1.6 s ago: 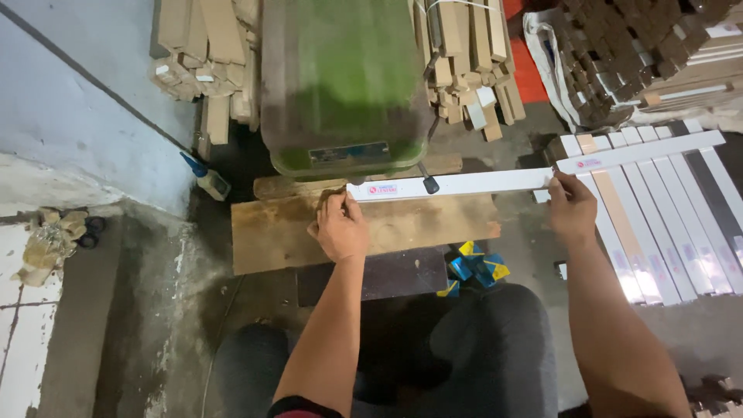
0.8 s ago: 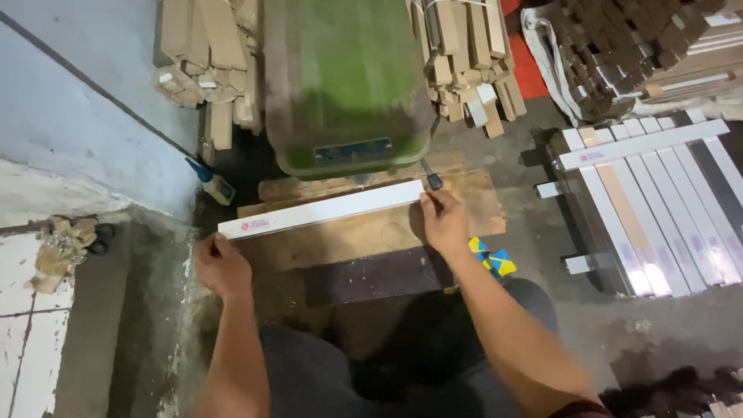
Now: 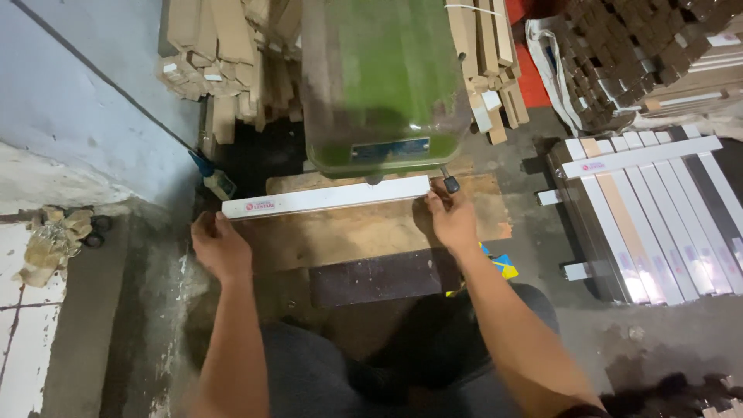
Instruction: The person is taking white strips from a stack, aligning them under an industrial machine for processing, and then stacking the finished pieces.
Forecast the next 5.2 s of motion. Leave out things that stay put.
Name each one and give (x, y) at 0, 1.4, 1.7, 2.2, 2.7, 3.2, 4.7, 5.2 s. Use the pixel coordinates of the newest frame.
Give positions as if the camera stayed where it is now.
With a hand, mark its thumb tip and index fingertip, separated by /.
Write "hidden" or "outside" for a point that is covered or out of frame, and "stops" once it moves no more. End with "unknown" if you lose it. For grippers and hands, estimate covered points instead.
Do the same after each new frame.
bundle of white-faced wooden strips: (326, 197) (325, 199) (325, 198) (326, 199) (328, 199) (327, 198) (283, 210) (281, 204)
drill press feed handle with black knobs: (450, 182) (472, 76) (467, 158) (464, 163) (478, 92) (475, 115) (454, 182) (454, 182)
left hand: (220, 217)/(212, 215) (359, 223)/(356, 195) (357, 218)/(355, 193) (361, 222)/(361, 194) (362, 225)/(360, 194) (365, 223)/(362, 196) (191, 232)/(177, 230) (221, 219)/(173, 215)
right hand: (432, 196)/(433, 190) (474, 89)/(458, 56) (471, 182)/(467, 155) (462, 176)/(461, 164) (477, 85)/(472, 80) (451, 104)/(451, 108) (386, 196)/(388, 196) (381, 204)/(384, 199)

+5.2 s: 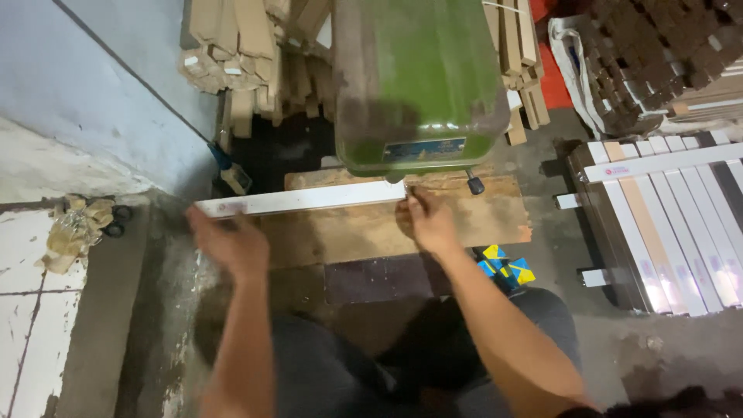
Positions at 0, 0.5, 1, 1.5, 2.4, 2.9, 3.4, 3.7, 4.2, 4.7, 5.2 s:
bundle of white-faced wooden strips: (300, 200) (304, 198) (303, 200) (303, 199) (303, 201) (305, 201) (303, 200) (302, 200) (303, 201) (402, 216) (454, 191)
drill press feed handle with black knobs: (475, 183) (473, 185) (487, 148) (507, 95) (498, 156) (507, 64) (482, 155) (474, 184) stops
left hand: (239, 212)/(193, 206) (388, 221)/(379, 193) (383, 225)/(379, 196) (384, 223)/(378, 194) (386, 225)/(382, 193) (388, 221)/(382, 194) (386, 223)/(382, 194) (384, 221)/(381, 194) (214, 206)/(198, 210) (319, 238)/(302, 218) (362, 211)/(358, 188)
right hand: (400, 203)/(402, 199) (478, 190)/(470, 215) (458, 107)/(451, 107) (512, 109)/(504, 81) (498, 165)/(489, 159) (502, 59)/(497, 61) (469, 150)/(466, 145) (436, 204)/(431, 206) (405, 197)/(407, 196) (510, 193)/(507, 205) (554, 174)/(554, 179)

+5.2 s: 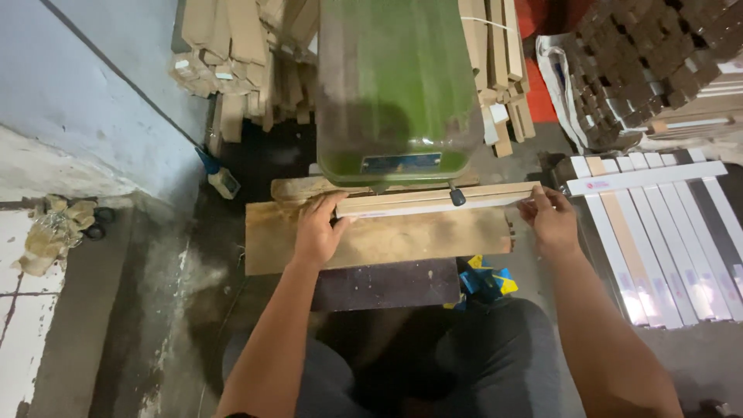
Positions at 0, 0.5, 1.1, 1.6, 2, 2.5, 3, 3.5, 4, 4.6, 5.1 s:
bundle of white-faced wooden strips: (439, 202) (432, 203) (437, 202) (439, 200) (437, 200) (437, 196) (438, 198) (439, 197) (434, 195) (383, 221) (317, 215)
drill press feed handle with black knobs: (457, 196) (457, 196) (454, 199) (470, 194) (470, 180) (457, 198) (458, 198) (473, 194) (455, 198) stops
left hand: (348, 220)/(345, 197) (352, 217)/(349, 195) (353, 221)/(350, 197) (349, 220)/(349, 195) (351, 219)/(351, 197) (346, 212)/(342, 196) (347, 211)/(341, 197) (345, 213)/(341, 197) (345, 212)/(342, 197) (294, 234)/(279, 219) (340, 226)/(333, 204)
right hand: (537, 188)/(537, 192) (520, 177)/(523, 172) (462, 203)/(457, 197) (450, 178)/(451, 184) (459, 184)/(467, 191) (436, 211)/(438, 210) (468, 187)/(461, 202) (454, 175)/(464, 165) (502, 195)/(489, 174) (475, 236)/(470, 213) (401, 215)/(416, 190)

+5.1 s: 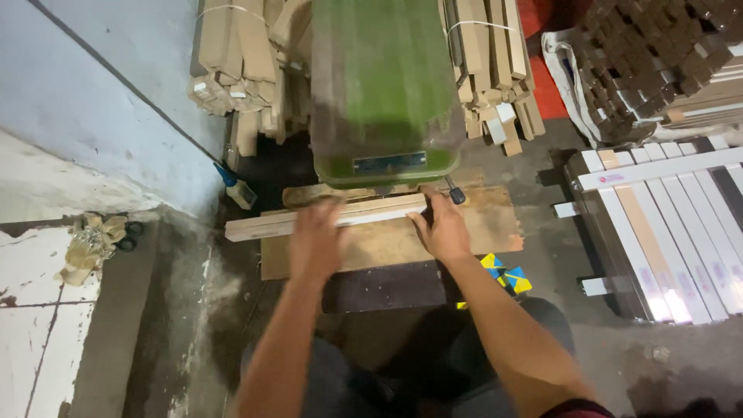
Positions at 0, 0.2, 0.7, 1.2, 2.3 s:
left hand: (349, 227)/(341, 206) (379, 220)/(368, 198) (375, 217)/(368, 198) (375, 217)/(368, 200) (376, 209)/(370, 196)
right hand: (408, 214)/(422, 189) (411, 215)/(423, 191) (408, 214)/(422, 191) (463, 186)/(456, 199) (456, 189)/(452, 202)

